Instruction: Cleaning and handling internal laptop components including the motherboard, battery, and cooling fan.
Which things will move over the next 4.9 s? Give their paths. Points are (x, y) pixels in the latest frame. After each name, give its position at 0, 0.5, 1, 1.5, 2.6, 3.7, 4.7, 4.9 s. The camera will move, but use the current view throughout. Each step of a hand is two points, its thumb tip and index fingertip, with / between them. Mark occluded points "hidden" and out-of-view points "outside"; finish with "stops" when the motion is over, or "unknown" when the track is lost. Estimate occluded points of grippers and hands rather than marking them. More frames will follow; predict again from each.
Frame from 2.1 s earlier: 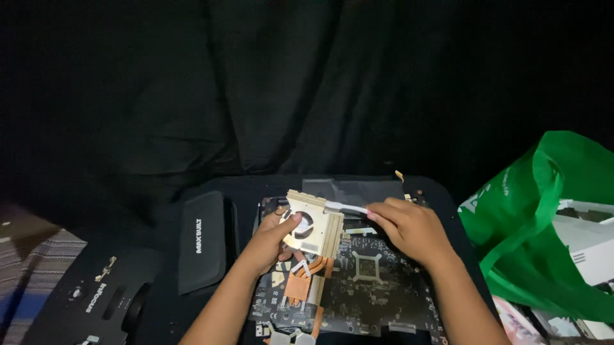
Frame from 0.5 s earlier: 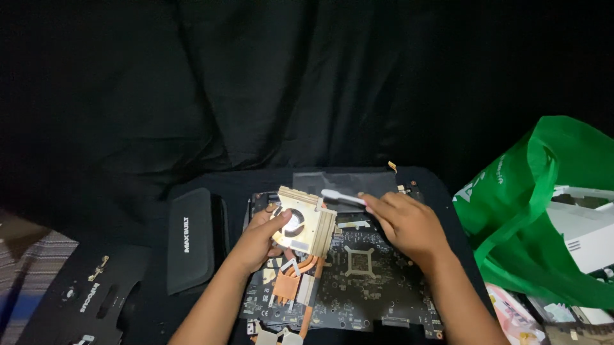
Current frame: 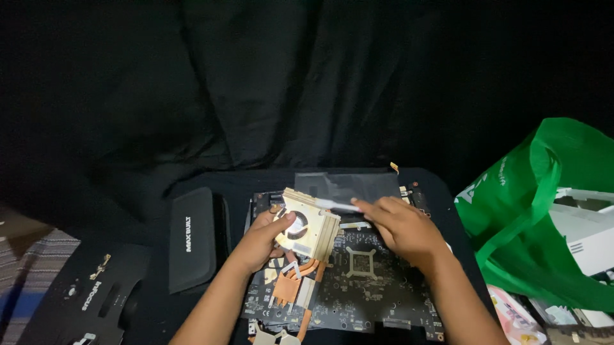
white and pink toothbrush: (361, 210) (365, 213) (370, 217) (364, 230) (362, 231) (360, 233) (366, 222) (371, 204)
left hand: (299, 212)/(300, 219) (296, 210)/(299, 215) (291, 208)/(292, 211) (294, 207)/(294, 209) stops
right hand: (373, 218)/(356, 206) (374, 216)/(362, 209) (378, 221)/(370, 218) (375, 234)/(361, 229) (370, 233)/(358, 228) (368, 234)/(356, 229) (374, 224)/(361, 217) (379, 211)/(371, 202)

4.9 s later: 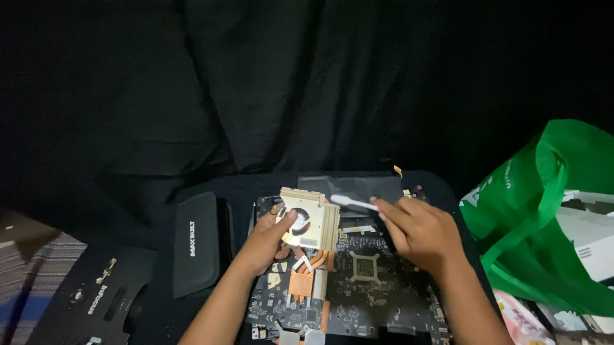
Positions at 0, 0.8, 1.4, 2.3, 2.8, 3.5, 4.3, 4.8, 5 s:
white and pink toothbrush: (376, 208) (370, 218) (370, 218) (374, 211) (377, 213) (382, 205) (372, 222) (367, 227) (366, 226)
left hand: (300, 208)/(303, 212) (290, 207)/(305, 211) (291, 207)/(306, 213) (280, 201)/(291, 198) (295, 212)/(296, 196) (296, 209)/(294, 183) (305, 236)/(305, 205) (307, 227)/(305, 209) (310, 226)/(307, 208)
right hand: (384, 215)/(376, 207) (377, 223)/(365, 209) (376, 222)/(366, 208) (382, 216)/(370, 204) (382, 219)/(369, 207) (389, 211)/(375, 199) (382, 227)/(366, 209) (384, 233)/(362, 214) (385, 233)/(362, 215)

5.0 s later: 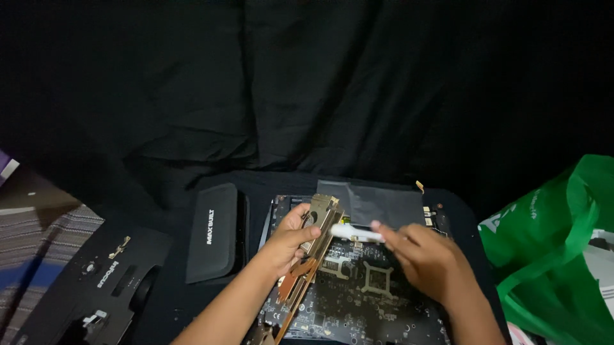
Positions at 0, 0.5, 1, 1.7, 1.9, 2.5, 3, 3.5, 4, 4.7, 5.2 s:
white and pink toothbrush: (380, 238) (376, 245) (389, 226) (372, 249) (368, 259) (385, 230) (380, 235) (373, 250) (377, 241) (388, 225) (383, 232)
right hand: (398, 247)/(377, 225) (392, 250)/(371, 234) (400, 239)/(384, 219) (388, 253)/(368, 243) (389, 265)/(359, 248) (394, 242)/(378, 220) (391, 247)/(375, 225) (382, 257)/(363, 240) (387, 247)/(369, 230) (401, 236)/(386, 216) (395, 239)/(381, 222)

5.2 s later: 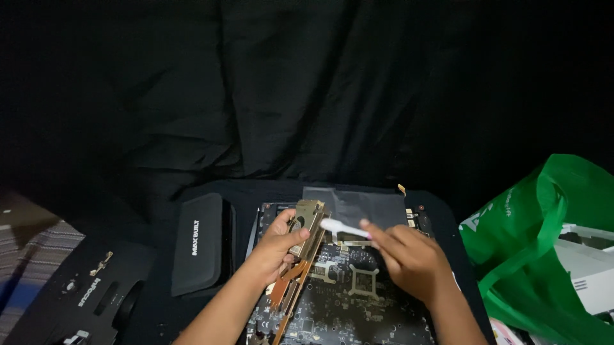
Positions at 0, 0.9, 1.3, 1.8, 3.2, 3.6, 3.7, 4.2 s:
white and pink toothbrush: (368, 236) (370, 235) (359, 250) (361, 242) (367, 235) (364, 240) (359, 249) (366, 236)
right hand: (380, 242)/(366, 225) (377, 242)/(366, 224) (368, 255)/(351, 240) (369, 249)/(356, 234) (376, 242)/(363, 224) (372, 246)/(359, 231) (367, 252)/(353, 239) (373, 243)/(362, 224)

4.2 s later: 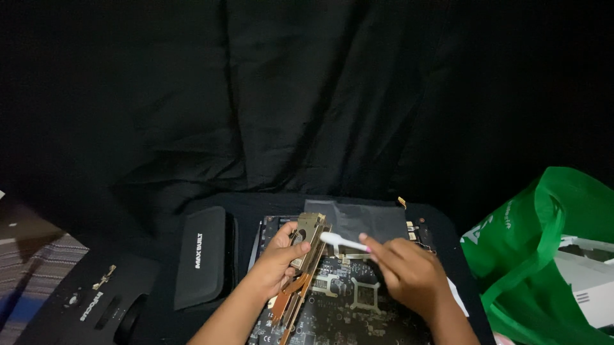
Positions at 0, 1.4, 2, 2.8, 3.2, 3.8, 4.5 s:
white and pink toothbrush: (367, 248) (357, 268) (365, 256) (435, 213) (460, 250) (450, 268) (453, 268)
left hand: (311, 242)/(308, 229) (310, 243)/(305, 228) (309, 243)/(303, 227) (309, 243)/(306, 230) (308, 241)/(307, 230) (309, 237)/(299, 221) (308, 229)/(306, 222)
right hand: (374, 255)/(363, 236) (370, 269)/(349, 257) (370, 259)/(358, 243) (436, 226)/(436, 206) (462, 263)/(469, 241) (459, 286)/(461, 268) (442, 292)/(448, 285)

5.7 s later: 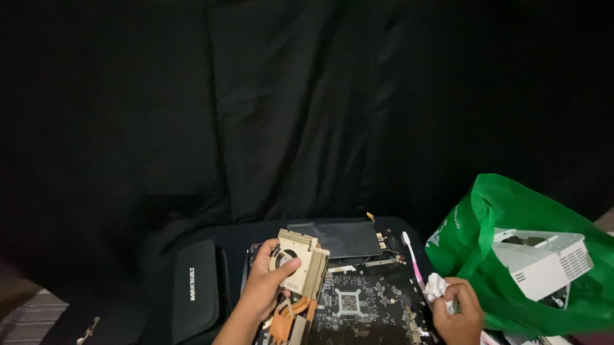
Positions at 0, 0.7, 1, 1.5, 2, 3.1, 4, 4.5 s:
cooling fan with copper heat pipes: (297, 283) (310, 272) (320, 238) (313, 241) (309, 250) stops
crumpled white tissue: (437, 288) (442, 286) (445, 281) (441, 279) (376, 275) (352, 271) (348, 250) (350, 243)
left hand: (298, 258)/(284, 241) (315, 268)/(295, 239) (311, 248)/(318, 233) (306, 262)/(315, 261) (302, 280)/(314, 264) (302, 279)/(311, 271) stops
right hand: (445, 298)/(448, 304) (445, 295)/(443, 291) (447, 291)/(441, 286) (438, 283)/(440, 270) (367, 281)/(370, 274) (348, 267)/(347, 255) (356, 253)/(344, 246) (359, 249)/(347, 244)

